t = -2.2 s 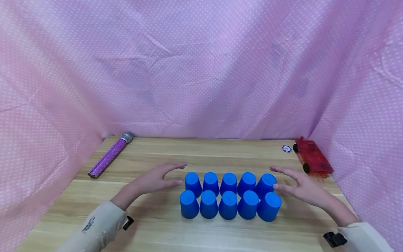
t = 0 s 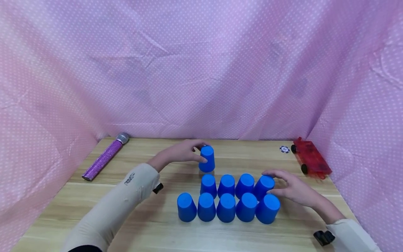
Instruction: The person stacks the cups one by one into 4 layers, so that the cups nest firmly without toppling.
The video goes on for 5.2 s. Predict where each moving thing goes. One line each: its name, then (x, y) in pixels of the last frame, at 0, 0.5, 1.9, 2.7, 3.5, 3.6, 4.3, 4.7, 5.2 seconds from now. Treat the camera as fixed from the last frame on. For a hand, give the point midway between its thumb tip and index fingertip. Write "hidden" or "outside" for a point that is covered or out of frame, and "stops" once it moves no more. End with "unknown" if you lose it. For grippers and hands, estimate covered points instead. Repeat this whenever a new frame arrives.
blue plastic cup: (207, 158) (223, 162) stops
blue plastic cup: (264, 185) (264, 185) (264, 185) (264, 185) (264, 185) (264, 185) (264, 185) (266, 179) (256, 163)
left hand: (207, 155) (224, 158) (211, 151) (209, 180) (209, 183) stops

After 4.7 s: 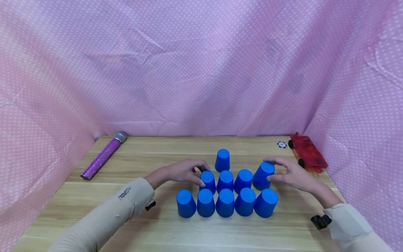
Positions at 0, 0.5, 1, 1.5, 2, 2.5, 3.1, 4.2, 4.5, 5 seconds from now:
blue plastic cup: (264, 174) (254, 159) (242, 160) (239, 160) stops
right hand: (265, 170) (256, 153) (242, 155) (240, 155) (239, 155) (242, 153) (249, 168) (244, 179) stops

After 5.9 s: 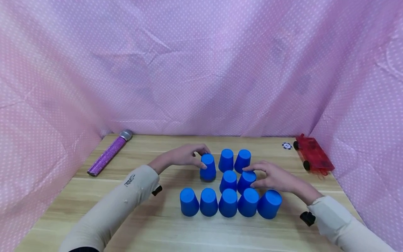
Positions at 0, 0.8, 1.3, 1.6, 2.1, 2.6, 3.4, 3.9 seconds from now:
blue plastic cup: (208, 167) (210, 161) (211, 160) (211, 160) (211, 156) stops
left hand: (207, 162) (210, 156) (211, 156) (211, 157) (212, 147) (226, 171) (230, 180) (230, 181)

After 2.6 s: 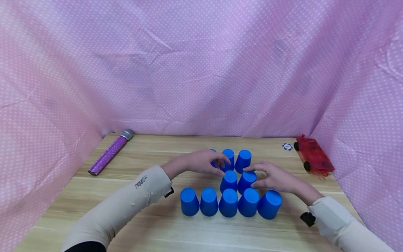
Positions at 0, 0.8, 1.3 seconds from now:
left hand: (227, 171) (231, 180) (231, 181)

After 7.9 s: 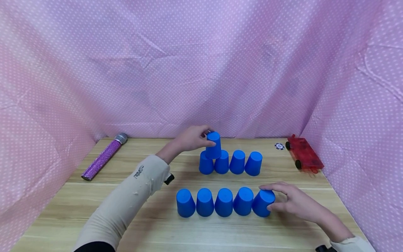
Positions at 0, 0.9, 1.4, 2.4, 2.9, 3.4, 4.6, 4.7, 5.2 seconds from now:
blue plastic cup: (264, 203) (264, 203) (264, 203) (264, 203) (263, 202) (267, 190) (253, 145) (252, 145) (250, 144)
left hand: (214, 139) (214, 139) (213, 136) (182, 194) (184, 197) stops
right hand: (263, 199) (263, 199) (263, 199) (262, 199) (263, 199) (268, 186) (254, 139) stops

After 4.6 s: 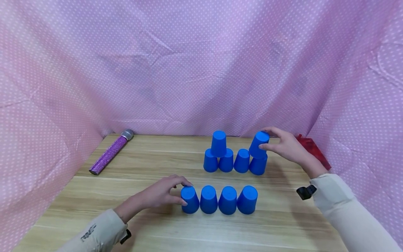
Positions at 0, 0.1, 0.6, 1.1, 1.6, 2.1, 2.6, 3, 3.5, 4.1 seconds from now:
right hand: (260, 138) (259, 137) (258, 137) (257, 138) (257, 138) (257, 138) (271, 134) (264, 167) (249, 194) (248, 197)

